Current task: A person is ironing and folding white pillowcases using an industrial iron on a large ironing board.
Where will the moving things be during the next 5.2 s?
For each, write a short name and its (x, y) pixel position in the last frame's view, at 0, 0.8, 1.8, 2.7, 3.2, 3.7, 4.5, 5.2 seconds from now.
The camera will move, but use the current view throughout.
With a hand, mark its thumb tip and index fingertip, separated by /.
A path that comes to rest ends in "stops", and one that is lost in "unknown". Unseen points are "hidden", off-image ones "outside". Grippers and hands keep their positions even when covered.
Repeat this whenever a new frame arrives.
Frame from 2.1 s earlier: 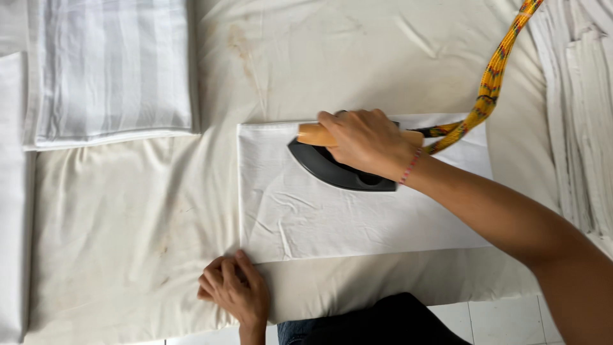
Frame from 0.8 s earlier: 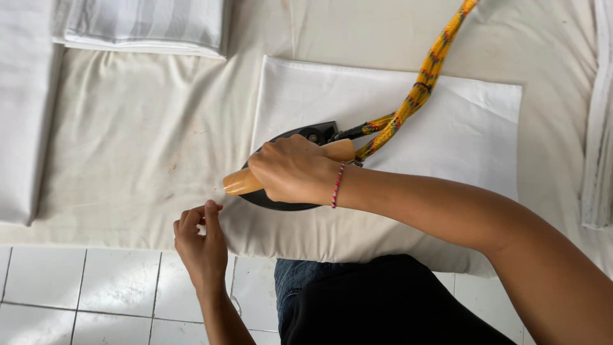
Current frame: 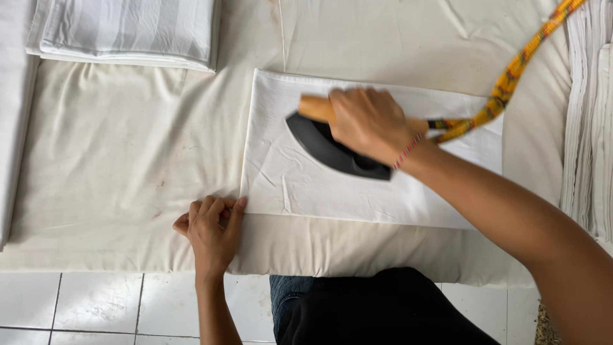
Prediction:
black iron with wooden handle: (343, 139) (388, 186) (431, 102) (487, 184) (475, 70) (484, 14) (499, 11) (499, 11)
white pillowcase folded into a rectangle: (374, 153) (374, 153) (374, 153) (374, 153) (374, 153) (374, 153) (374, 155) (405, 78)
left hand: (247, 205)/(237, 222) (235, 189)/(229, 212) (256, 133)/(250, 144) (246, 134)/(242, 146) (249, 137)/(249, 145) (251, 134)/(248, 147) (260, 84)/(252, 83) (235, 120)/(232, 106)
right hand: (341, 121)/(345, 117) (391, 193)/(385, 192) (446, 83)/(444, 79) (511, 170)/(514, 178) (491, 39)/(497, 34) outside (483, 111)/(482, 106) (547, 137)/(559, 114)

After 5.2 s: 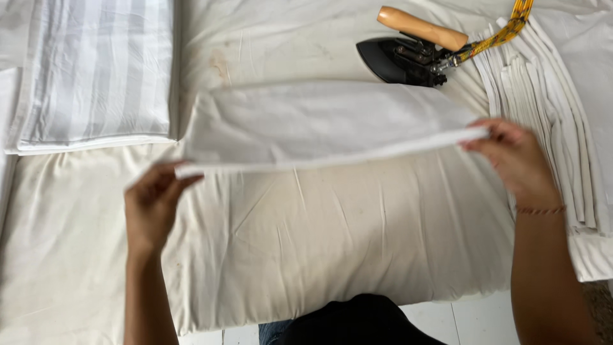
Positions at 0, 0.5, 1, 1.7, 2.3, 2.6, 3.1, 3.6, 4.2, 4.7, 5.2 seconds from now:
black iron with wooden handle: (409, 56) (409, 56) (409, 56) (409, 56) (409, 56) (409, 56) (399, 58) (393, 66) (224, 130) (213, 172) (235, 225)
white pillowcase folded into a rectangle: (326, 127) (317, 192) (317, 189) (314, 172) stops
left hand: (192, 182)/(189, 171) (207, 253)/(203, 247) (209, 137)/(206, 142) (256, 125)/(240, 101) (258, 177)/(242, 157) (212, 213)/(198, 204) (260, 157)/(255, 139) (212, 236)/(203, 235) (205, 247)/(205, 255) (191, 254)/(194, 261) (165, 293)/(180, 289)
right hand: (467, 151)/(470, 131) (445, 239)/(440, 235) (416, 119)/(427, 108) (371, 113)/(377, 91) (364, 163)/(371, 139) (428, 81)/(443, 60) (382, 46)/(407, 40) (388, 52)/(412, 49) (198, 114)/(213, 104) (193, 175)/(206, 159) (231, 229)/(232, 225)

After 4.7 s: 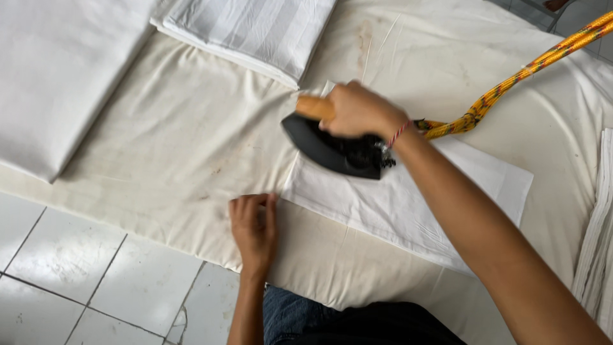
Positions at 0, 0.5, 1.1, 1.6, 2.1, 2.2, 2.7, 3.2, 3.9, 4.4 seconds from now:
black iron with wooden handle: (335, 142) (332, 201) (469, 149) (435, 226) (502, 223) (527, 208) (563, 202) (516, 258) (556, 142) (569, 103)
left hand: (272, 203)/(272, 211) (244, 228)/(254, 230) (282, 209)/(285, 205) (265, 209)/(276, 204) (282, 199)/(290, 199) (285, 196)/(285, 191) (288, 183)/(278, 197) (284, 180)/(274, 191) (285, 181)/(276, 196) (292, 184)/(286, 182)
right hand: (321, 136)/(332, 126) (324, 201)/(325, 198) (463, 126)/(472, 124) (404, 224)/(418, 231) (482, 212)/(454, 195) (506, 192)/(492, 179) (519, 178)/(534, 188) (508, 259)/(512, 266) (556, 133)/(567, 134) (559, 81)/(593, 84)

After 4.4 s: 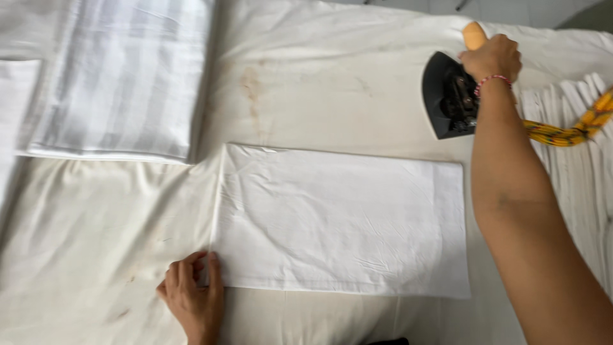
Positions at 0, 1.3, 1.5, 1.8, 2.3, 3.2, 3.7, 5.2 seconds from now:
white pillowcase folded into a rectangle: (343, 222) (258, 247) (195, 276) outside outside outside outside outside
left hand: (212, 262)/(205, 261) outside outside outside outside outside outside outside
right hand: (456, 60)/(490, 53) (375, 106)/(376, 99) (288, 108)/(289, 97) outside outside (23, 84)/(12, 63) (84, 171)/(85, 153) outside

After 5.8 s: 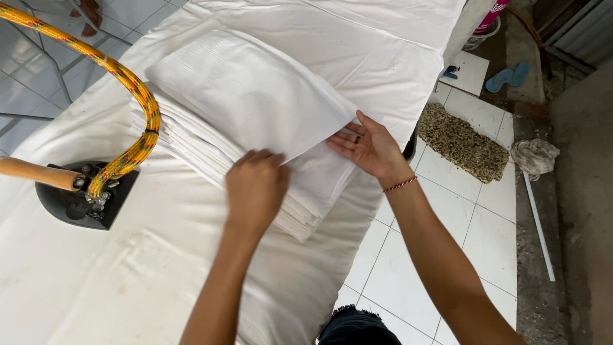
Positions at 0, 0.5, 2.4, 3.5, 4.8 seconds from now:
white pillowcase with centre crease: (257, 96) (249, 114) outside outside outside
left hand: (280, 175)/(283, 173) (300, 174)/(293, 154) outside outside outside
right hand: (356, 117)/(341, 129) (318, 140)/(316, 130) (186, 257)/(172, 229) (179, 281)/(199, 261) (187, 287)/(173, 246)

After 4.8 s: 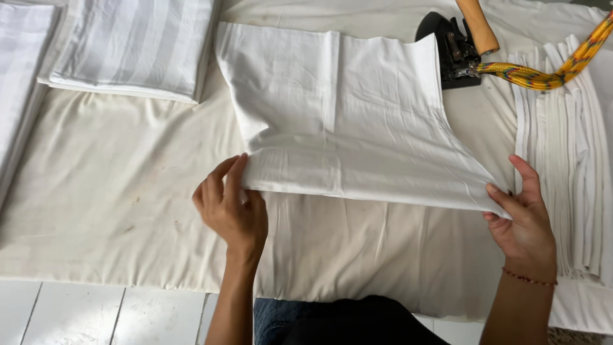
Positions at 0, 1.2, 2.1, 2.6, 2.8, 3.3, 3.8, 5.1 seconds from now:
black iron with wooden handle: (454, 46) (454, 46) (439, 19) (448, 15) stops
white pillowcase with centre crease: (335, 120) (328, 161) (328, 157) (328, 157) (345, 159) (348, 149) stops
left hand: (239, 196)/(247, 165) (223, 137)/(206, 136) (430, 243)/(436, 233) (446, 263)/(463, 237) (479, 275)/(499, 242) (346, 138)/(343, 123) (342, 99)/(339, 79) (264, 205)/(249, 178)
right hand: (494, 193)/(513, 162) (436, 130)/(460, 113) outside (430, 74)/(442, 87) (446, 72)/(457, 85) (372, 128)/(372, 110) (366, 98)/(367, 78) (439, 195)/(455, 174)

